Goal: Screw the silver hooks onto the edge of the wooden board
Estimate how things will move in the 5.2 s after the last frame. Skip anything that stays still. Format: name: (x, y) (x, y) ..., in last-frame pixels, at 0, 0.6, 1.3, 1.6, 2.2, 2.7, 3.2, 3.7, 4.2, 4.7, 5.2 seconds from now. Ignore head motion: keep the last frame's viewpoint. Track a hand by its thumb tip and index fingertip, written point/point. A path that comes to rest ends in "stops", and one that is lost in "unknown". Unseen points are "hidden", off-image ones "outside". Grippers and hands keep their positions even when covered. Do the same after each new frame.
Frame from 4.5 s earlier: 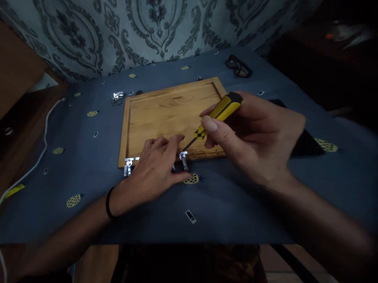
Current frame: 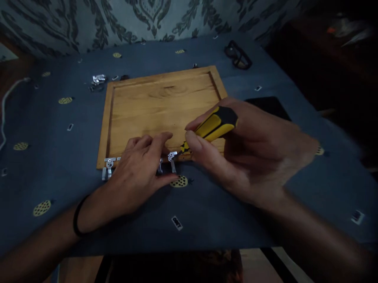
yellow and black screwdriver: (207, 131) (197, 135) (195, 130) (204, 126) (195, 131) (216, 134) (191, 137) (188, 144) (184, 139) hidden (236, 114)
left hand: (176, 174)/(173, 139) (177, 172)/(171, 153) (176, 170)/(171, 148) (176, 170)/(168, 147) (177, 169)/(168, 148) (177, 168)/(170, 146) (175, 168)/(164, 153) (174, 167)/(164, 157) (174, 169)/(163, 157) (175, 170)/(169, 140) (175, 170)/(174, 139)
right hand: (181, 134)/(192, 142) (176, 146)/(183, 144) (184, 145)/(200, 156) (189, 136)/(213, 157) (179, 143)/(208, 160) (198, 139)/(226, 160) (176, 148)/(209, 162) (167, 154)/(217, 160) (167, 151)/(197, 162) unknown

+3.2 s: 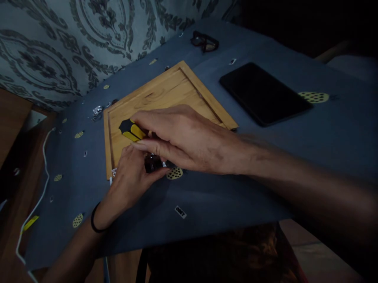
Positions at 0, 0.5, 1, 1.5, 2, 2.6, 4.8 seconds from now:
yellow and black screwdriver: (134, 132) (135, 138) (136, 135) (148, 102) (146, 108) (151, 103) (169, 166)
left hand: (169, 164)/(155, 153) (168, 163)/(156, 156) (168, 164)/(155, 156) (170, 165)/(155, 140) (168, 165)/(158, 138) (168, 171)/(159, 152) (212, 245)/(209, 243)
right hand: (129, 143)/(153, 145) (127, 149)/(158, 142) (126, 147)/(155, 149) (118, 107)/(150, 126) (124, 115)/(167, 126) (126, 114)/(155, 119) (173, 176)/(147, 160)

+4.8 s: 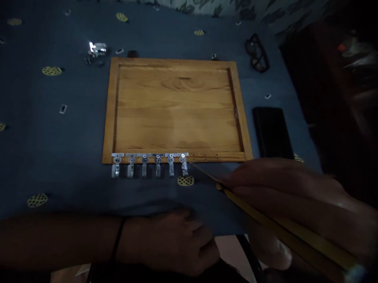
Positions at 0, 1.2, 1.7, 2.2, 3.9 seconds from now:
yellow and black screwdriver: (272, 226) hidden hidden (240, 171) (232, 160)

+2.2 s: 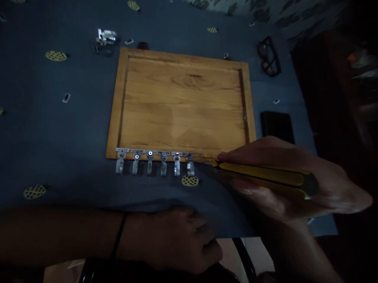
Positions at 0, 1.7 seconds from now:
yellow and black screwdriver: (261, 175) (253, 163)
right hand: (219, 169)/(221, 160) (231, 168)/(233, 166)

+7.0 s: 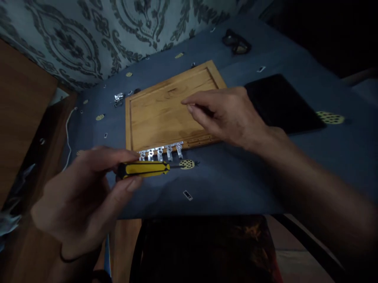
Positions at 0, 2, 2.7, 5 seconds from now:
yellow and black screwdriver: (151, 167) (222, 235) (215, 103) hidden

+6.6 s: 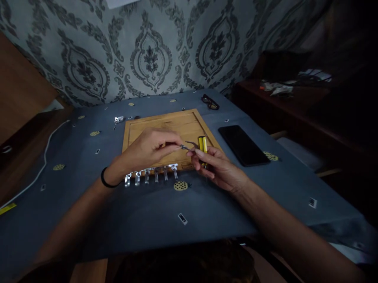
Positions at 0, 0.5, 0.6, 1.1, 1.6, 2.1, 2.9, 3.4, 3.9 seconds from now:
yellow and black screwdriver: (203, 151) (204, 154) (204, 153) (213, 157) (210, 160) (217, 138) (189, 142) (193, 142) (193, 142)
silver metal hook: (188, 147) (190, 152) (190, 153) (193, 155) (189, 158) (183, 158) (184, 160) (187, 166) (189, 164)
left hand: (182, 146)/(181, 153) (181, 148)/(181, 154) (181, 148)/(182, 151) (187, 150)/(188, 148) (186, 153)/(188, 152) (186, 153)/(183, 152) (186, 156)/(183, 153) (186, 158)/(183, 160) (190, 173)/(196, 153)
right hand: (196, 151)/(191, 158) (193, 154)/(195, 155) (195, 155)/(197, 155) (199, 157)/(200, 162) (191, 166)/(195, 167) (213, 121)/(201, 134) (190, 143)/(188, 147) (185, 160)/(191, 165) (187, 158)/(192, 161)

